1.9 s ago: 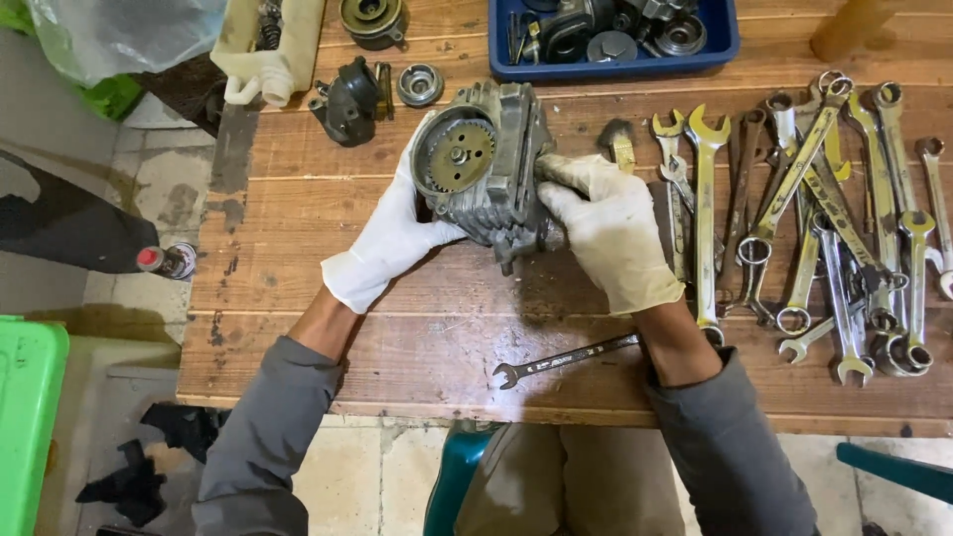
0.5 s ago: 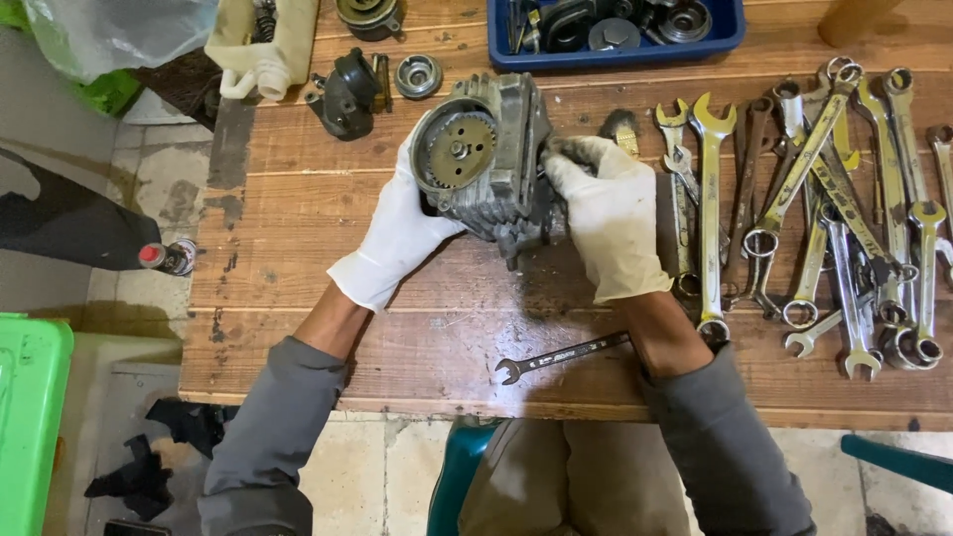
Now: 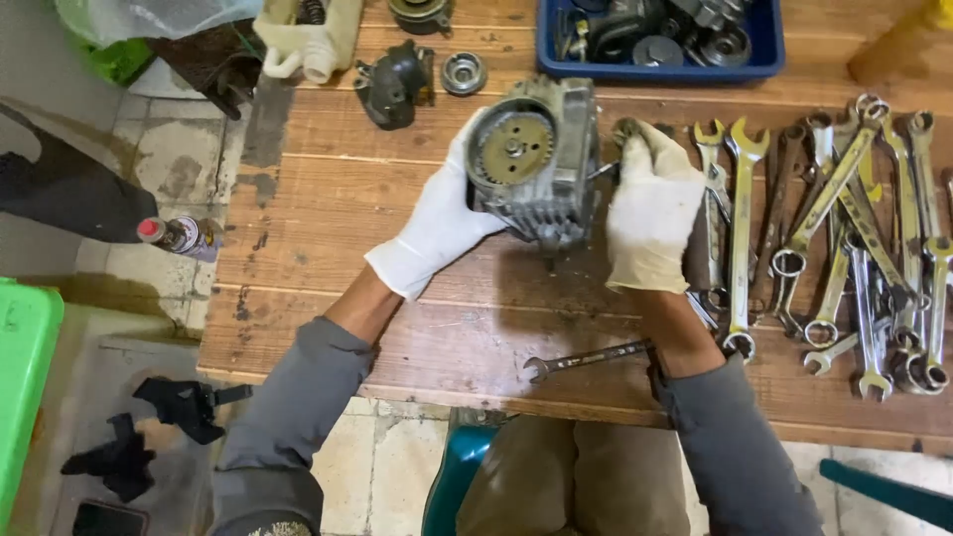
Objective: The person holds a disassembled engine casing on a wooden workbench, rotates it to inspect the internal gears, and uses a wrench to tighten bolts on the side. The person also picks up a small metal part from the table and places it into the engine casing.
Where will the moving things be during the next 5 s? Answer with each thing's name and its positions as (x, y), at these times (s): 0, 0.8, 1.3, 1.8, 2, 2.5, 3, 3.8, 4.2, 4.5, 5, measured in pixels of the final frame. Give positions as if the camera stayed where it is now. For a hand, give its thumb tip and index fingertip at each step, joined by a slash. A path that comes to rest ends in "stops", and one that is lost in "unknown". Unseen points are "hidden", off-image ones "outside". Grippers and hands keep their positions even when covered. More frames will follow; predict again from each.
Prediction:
grey metal engine casing with sprocket: (536, 164) (545, 175) (548, 193) (543, 185) (544, 187) (544, 192) (540, 189) hidden hidden hidden hidden
thin steel engine valve: (605, 170) (491, 44) (441, 100) (431, 102) stops
engine valve with dark head: hidden hidden hidden hidden hidden (580, 218) (580, 222) (590, 227) stops
left hand: (540, 208)/(490, 100) (519, 208)/(506, 115) (513, 196)/(520, 125) (527, 212)/(502, 102) unknown
right hand: (633, 140)/(634, 125) outside (439, 61)/(459, 51) unknown

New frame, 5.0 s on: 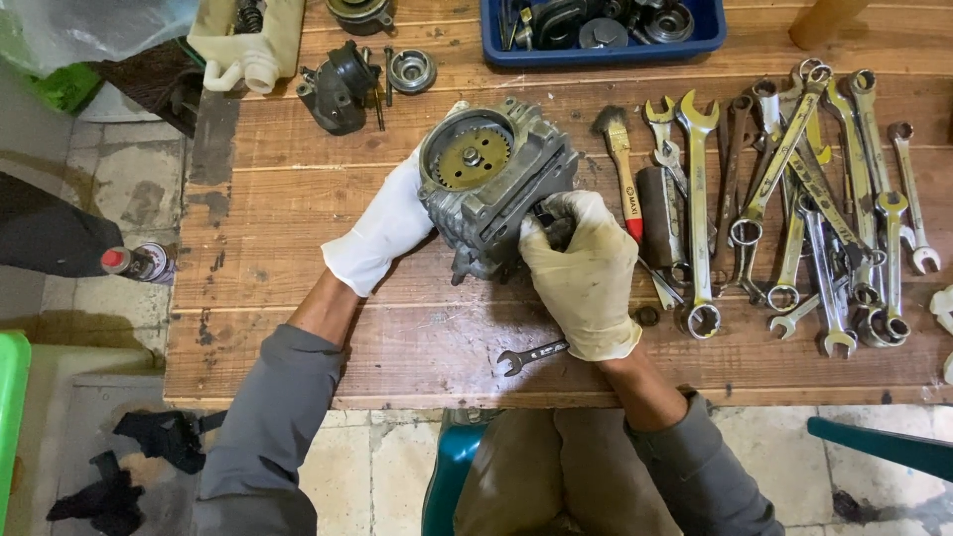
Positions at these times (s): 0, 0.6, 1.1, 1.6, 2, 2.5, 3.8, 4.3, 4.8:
engine valve with dark head: (548, 220) (550, 229) (554, 233) (553, 236) stops
right hand: (530, 214)/(546, 211) (530, 223)/(551, 221) (536, 236)/(557, 234) stops

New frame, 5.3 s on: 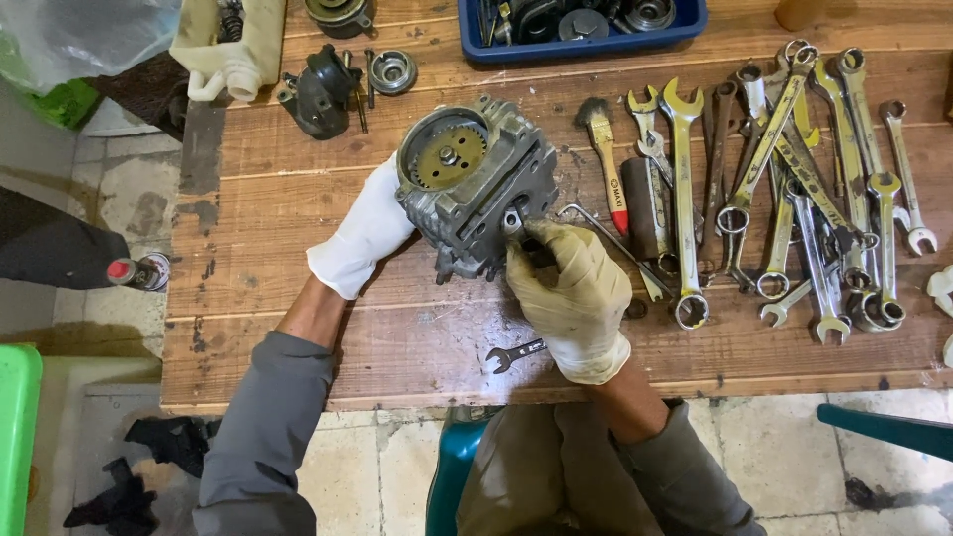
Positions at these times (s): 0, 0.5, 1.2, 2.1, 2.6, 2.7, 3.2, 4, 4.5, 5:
engine valve with dark head: (533, 237) (535, 241) (533, 241) (351, 49) (362, 74) (364, 75) (361, 79) (366, 97) stops
right hand: (513, 240)/(537, 239) (515, 240)/(537, 241) (523, 262)/(540, 255) (380, 60)/(374, 45) (381, 75)/(381, 51) (380, 77)/(384, 55) (374, 89)/(371, 63) (584, 213)/(569, 197) (572, 326)/(570, 319) (548, 329)/(549, 323)

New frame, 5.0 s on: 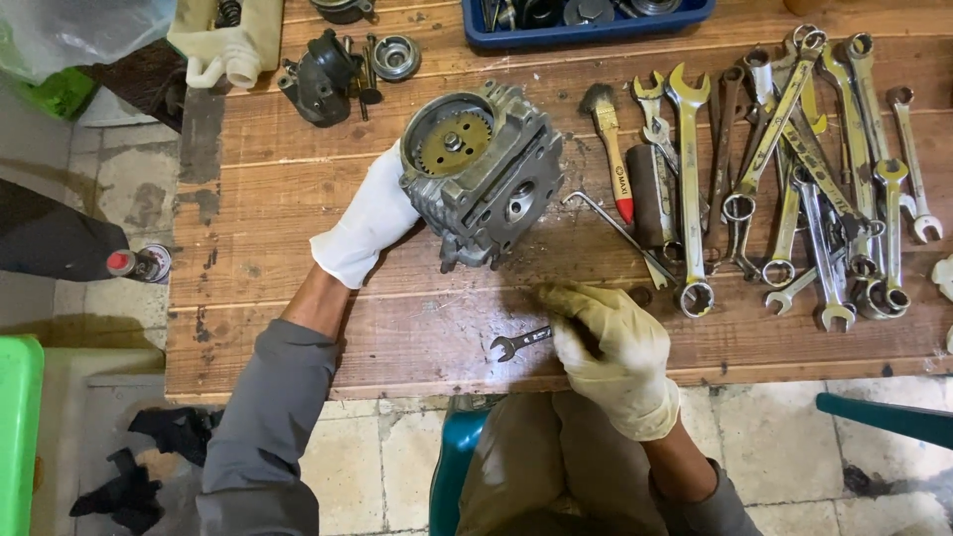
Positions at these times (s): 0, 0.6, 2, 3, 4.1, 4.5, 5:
grey metal engine casing with sprocket: (481, 171) (480, 172) (480, 176) (464, 181) (446, 197) (444, 196) (454, 191)
left hand: (457, 185)/(451, 141) (468, 193)/(454, 117) (406, 169)/(431, 108) (397, 190)/(425, 107) (419, 247)/(427, 146) (425, 248)/(424, 147) (442, 245)/(414, 164)
right hand: (556, 312)/(558, 306) (555, 308)/(555, 305) (558, 312)/(562, 315) (562, 308)/(558, 308) (561, 302)/(560, 329) (563, 304)/(560, 320) (559, 300)/(560, 332)

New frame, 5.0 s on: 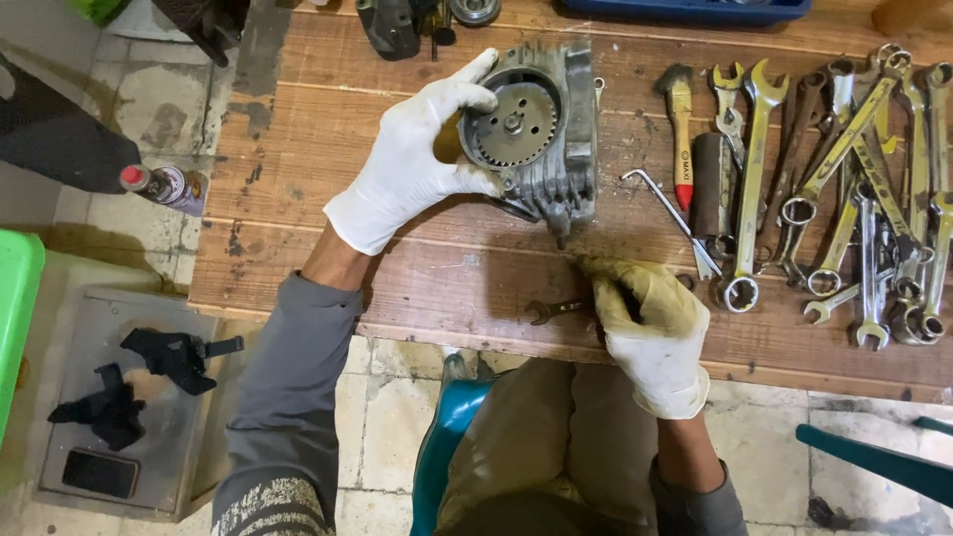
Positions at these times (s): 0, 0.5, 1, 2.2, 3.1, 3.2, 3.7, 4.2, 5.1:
grey metal engine casing with sprocket: (532, 137) (561, 138) (578, 100) (561, 51) (570, 50) (571, 50) (562, 45) (561, 96) (543, 109)
left hand: (508, 191)/(495, 102) (567, 236)/(624, 115) (618, 112)/(638, 37) (605, 19)/outside (629, 22)/outside (628, 22)/outside (616, 22)/outside (593, 108)/(653, 24) (579, 136)/outside
right hand: (613, 268)/(610, 299) (612, 274)/(612, 271) (607, 275)/(611, 276) (605, 274)/(610, 279) (607, 274)/(614, 293) (609, 274)/(614, 291) (609, 275)/(613, 290) (611, 275)/(613, 294) (575, 35)/(614, 6)

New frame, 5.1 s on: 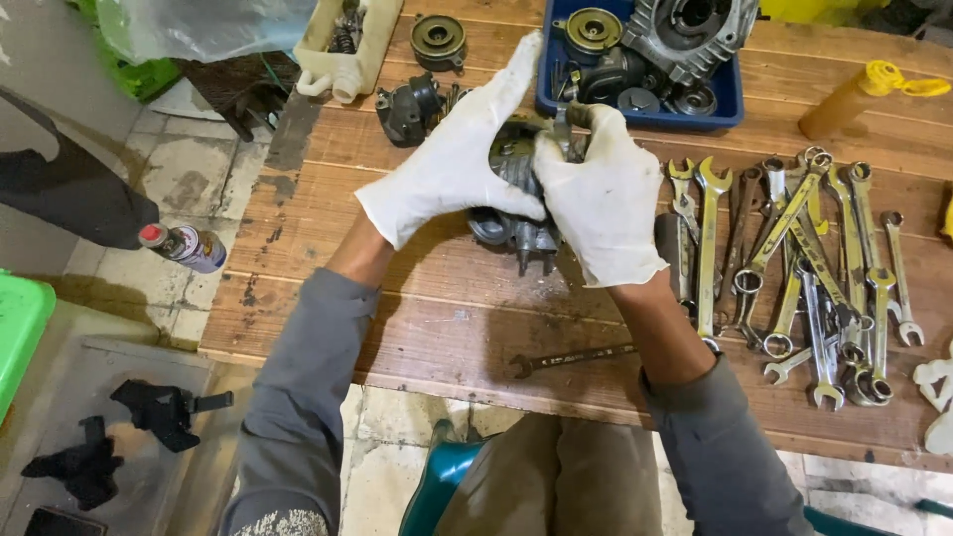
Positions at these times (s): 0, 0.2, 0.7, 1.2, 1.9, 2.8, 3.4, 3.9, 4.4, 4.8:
grey metal engine casing with sprocket: (521, 191) (528, 185) (551, 208) (596, 214) (594, 200) (603, 206) (522, 255) (516, 258) (514, 265) (511, 254)
left hand: (551, 212)/(537, 40) (559, 183)/(488, 43) (574, 243)/(510, 108) (606, 284)/(586, 123) (649, 144)/(663, 136) (574, 275)/(571, 126) (498, 301)/(494, 179) (489, 307)/(490, 188) (489, 309)/(488, 195) (491, 294)/(480, 180)
right hand: (546, 137)/(576, 117) (565, 137)/(581, 123) (587, 208)/(601, 172) (638, 240)/(655, 198) (643, 175)/(637, 149) (667, 196)/(664, 183) (582, 253)/(573, 226) (594, 264)/(566, 268) (548, 312)/(554, 251) (539, 281)/(567, 249)

